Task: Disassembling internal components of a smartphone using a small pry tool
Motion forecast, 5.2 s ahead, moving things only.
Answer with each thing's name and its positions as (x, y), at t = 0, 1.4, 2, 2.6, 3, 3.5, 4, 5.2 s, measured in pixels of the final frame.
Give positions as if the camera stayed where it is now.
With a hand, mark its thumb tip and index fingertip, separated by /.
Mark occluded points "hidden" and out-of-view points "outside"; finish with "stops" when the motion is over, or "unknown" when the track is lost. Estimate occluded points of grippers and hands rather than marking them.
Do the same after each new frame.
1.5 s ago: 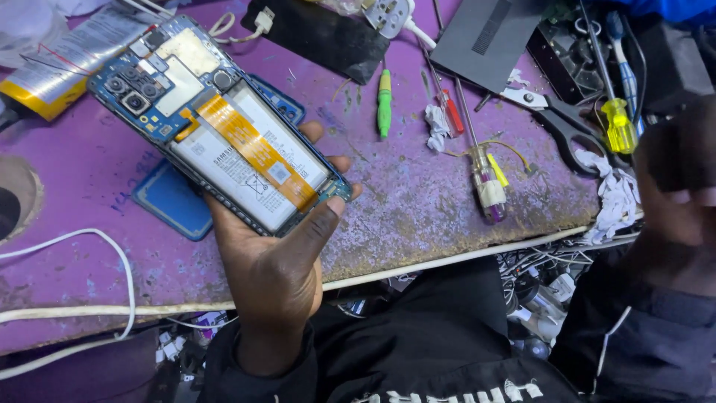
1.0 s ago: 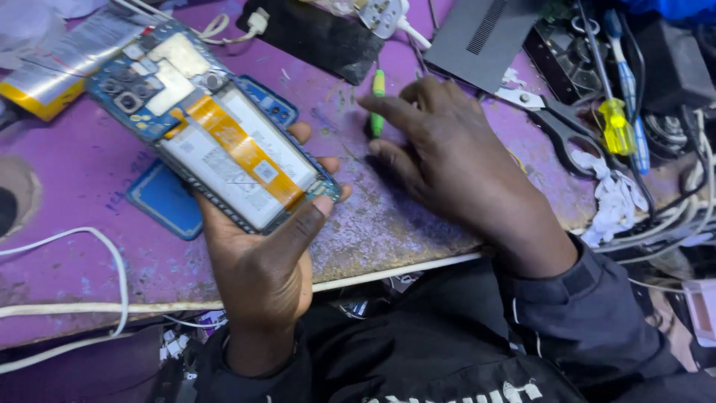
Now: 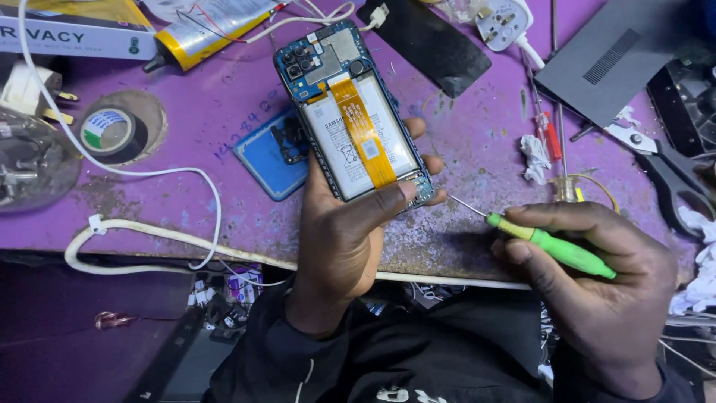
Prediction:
opened Samsung smartphone: (351, 116) (345, 124) (341, 123) (354, 118) (356, 115) (374, 112) (377, 111) (359, 113)
green-handled precision screwdriver: (543, 238) (501, 250) (481, 258) (528, 255) (458, 235) (450, 238) (456, 233) (568, 230)
left hand: (411, 187)/(373, 108) (399, 169)/(369, 107) (394, 161)/(364, 103) (396, 161)/(386, 117) (393, 162)/(387, 115) (404, 164)/(400, 117) (405, 161)/(401, 120) (368, 143)/(388, 107)
right hand: (510, 242)/(521, 214) (490, 256)/(477, 232) (478, 268)/(461, 239) (497, 247)/(477, 254) (399, 224)/(403, 198) (422, 229)/(406, 207) (450, 236)/(412, 206) (518, 204)/(507, 188)

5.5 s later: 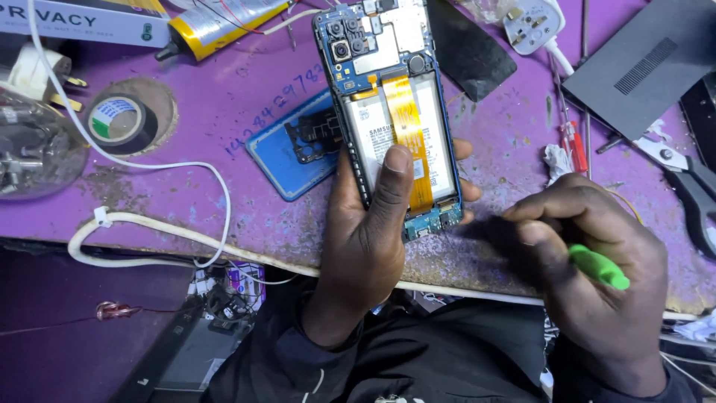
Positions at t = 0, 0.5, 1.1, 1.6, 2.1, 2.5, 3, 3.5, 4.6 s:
opened Samsung smartphone: (387, 116) (397, 120) (400, 125) (404, 122) (400, 122) (398, 121) (394, 126) (385, 128) (383, 129)
green-handled precision screwdriver: (582, 256) (533, 240) (545, 254) (549, 242) (548, 242) (542, 243) (552, 247) (556, 293) (495, 301)
left hand: (397, 153)/(420, 116) (413, 161)/(425, 116) (417, 165)/(429, 122) (431, 169)/(434, 127) (427, 167)/(429, 124) (424, 166)/(427, 119) (404, 156)/(422, 117) (389, 149)/(410, 112) (381, 148)/(405, 112)
right hand: (525, 223)/(515, 219) (458, 216)/(479, 202) (472, 215)/(483, 211) (483, 211)/(492, 207) (483, 219)/(492, 210) (474, 226)/(490, 209) (496, 221)/(502, 209) (514, 272)/(504, 257) (455, 290)/(470, 271)

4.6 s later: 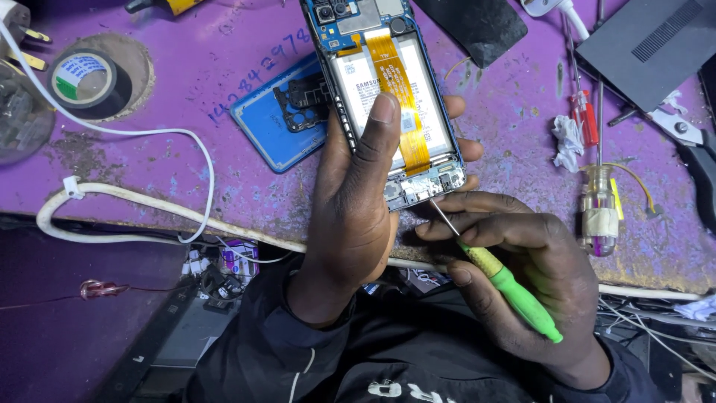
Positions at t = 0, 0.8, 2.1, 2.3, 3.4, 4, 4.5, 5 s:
opened Samsung smartphone: (383, 87) (384, 83) (458, 96) (458, 99) (399, 86) (400, 86) (430, 85) (423, 89)
green-handled precision screwdriver: (500, 276) (501, 280) (545, 183) (532, 165) (495, 238) (506, 251) (493, 238) (488, 244)
left hand: (381, 106)/(407, 71) (386, 108)/(411, 69) (452, 164)/(466, 73) (451, 172)/(480, 79) (389, 130)/(425, 83) (395, 130)/(427, 89) (423, 140)/(445, 87) (420, 137)/(442, 93)
right hand: (457, 266)/(474, 244) (456, 266)/(480, 246) (470, 195)/(475, 182) (467, 186)/(473, 172) (418, 218)/(428, 195) (419, 219)/(426, 191) (427, 228)/(437, 200) (431, 234)/(431, 208)

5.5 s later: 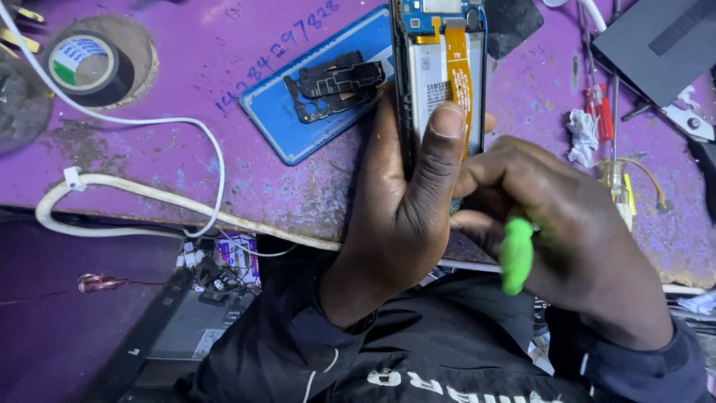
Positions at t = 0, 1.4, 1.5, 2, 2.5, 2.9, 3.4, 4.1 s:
opened Samsung smartphone: (441, 76) (419, 78) (423, 76) (427, 82) (449, 92) (443, 89) (439, 90) (444, 92)
green-handled precision screwdriver: (518, 235) (572, 226) (572, 229) (564, 233) (543, 221) (573, 220) (642, 220) (616, 202)
left hand: (451, 121)/(462, 83) (457, 205)/(438, 72) (459, 203)/(440, 75) (460, 202)/(449, 92) (476, 207)/(467, 81) (474, 209)/(454, 84) (462, 214)/(460, 92) (464, 214)/(461, 91)
right hand: (456, 223)/(458, 197) (472, 214)/(527, 181) (472, 212)/(517, 182) (470, 209)/(484, 173) (489, 220)/(491, 186) (495, 235)/(498, 173) (572, 208)/(590, 187) (530, 199)/(546, 175)

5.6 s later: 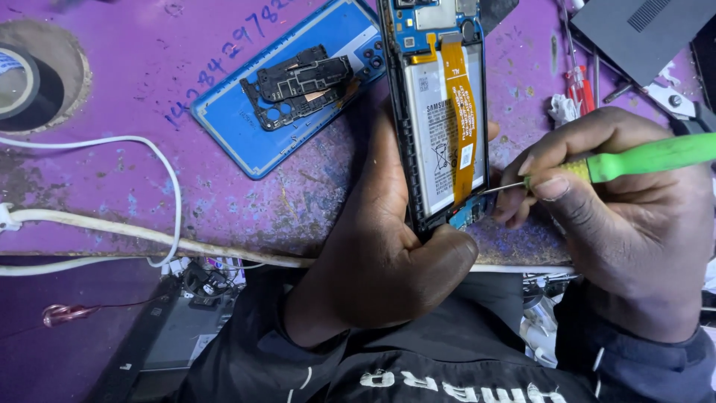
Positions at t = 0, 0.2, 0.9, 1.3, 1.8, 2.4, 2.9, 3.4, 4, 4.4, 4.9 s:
opened Samsung smartphone: (439, 97) (447, 100) (448, 104) (452, 106) (460, 107) (441, 98) (441, 92) (440, 93) (416, 92) stops
green-handled precision screwdriver: (606, 167) (597, 164) (581, 166) (580, 162) (580, 165) (641, 190) (638, 191) (638, 196) (635, 241) (630, 252) (620, 264)
left hand: (453, 232)/(427, 79) (454, 235)/(432, 82) (450, 235)/(420, 81) (457, 234)/(443, 87) (448, 244)/(443, 83) (445, 241)/(437, 86) (441, 239)/(444, 88) (474, 220)/(438, 92) (451, 211)/(417, 80) (435, 214)/(420, 75) (423, 206)/(427, 77)
right hand: (540, 174)/(532, 166) (526, 175)/(521, 173) (511, 180)/(506, 182) (518, 177)/(508, 181) (513, 183)/(505, 188) (576, 192)/(564, 180) (572, 190)/(558, 182) (573, 196)/(564, 187) (570, 231)/(551, 218) (564, 238)/(559, 221) (549, 253)/(557, 227)

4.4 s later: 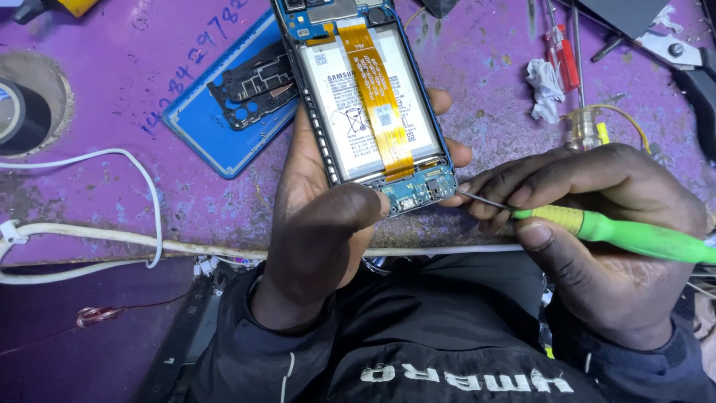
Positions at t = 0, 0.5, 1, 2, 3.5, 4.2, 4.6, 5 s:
opened Samsung smartphone: (357, 78) (356, 80) (347, 77) (329, 73) (340, 73) (340, 77) (342, 71) (345, 71)
green-handled precision screwdriver: (595, 226) (587, 240) (581, 241) (509, 245) (534, 243) (516, 249) (527, 254) (544, 251)
left hand: (384, 203)/(370, 62) (369, 197)/(376, 64) (377, 189)/(370, 62) (389, 183)/(356, 62) (398, 198)/(354, 68) (392, 181)/(356, 66) (390, 201)/(360, 65) (395, 202)/(364, 69)
right hand: (526, 217)/(525, 199) (514, 233)/(523, 206) (513, 229)/(514, 204) (454, 216)/(464, 201) (473, 216)/(470, 209) (470, 227)/(456, 207) (471, 231)/(468, 211) (481, 223)/(476, 209)

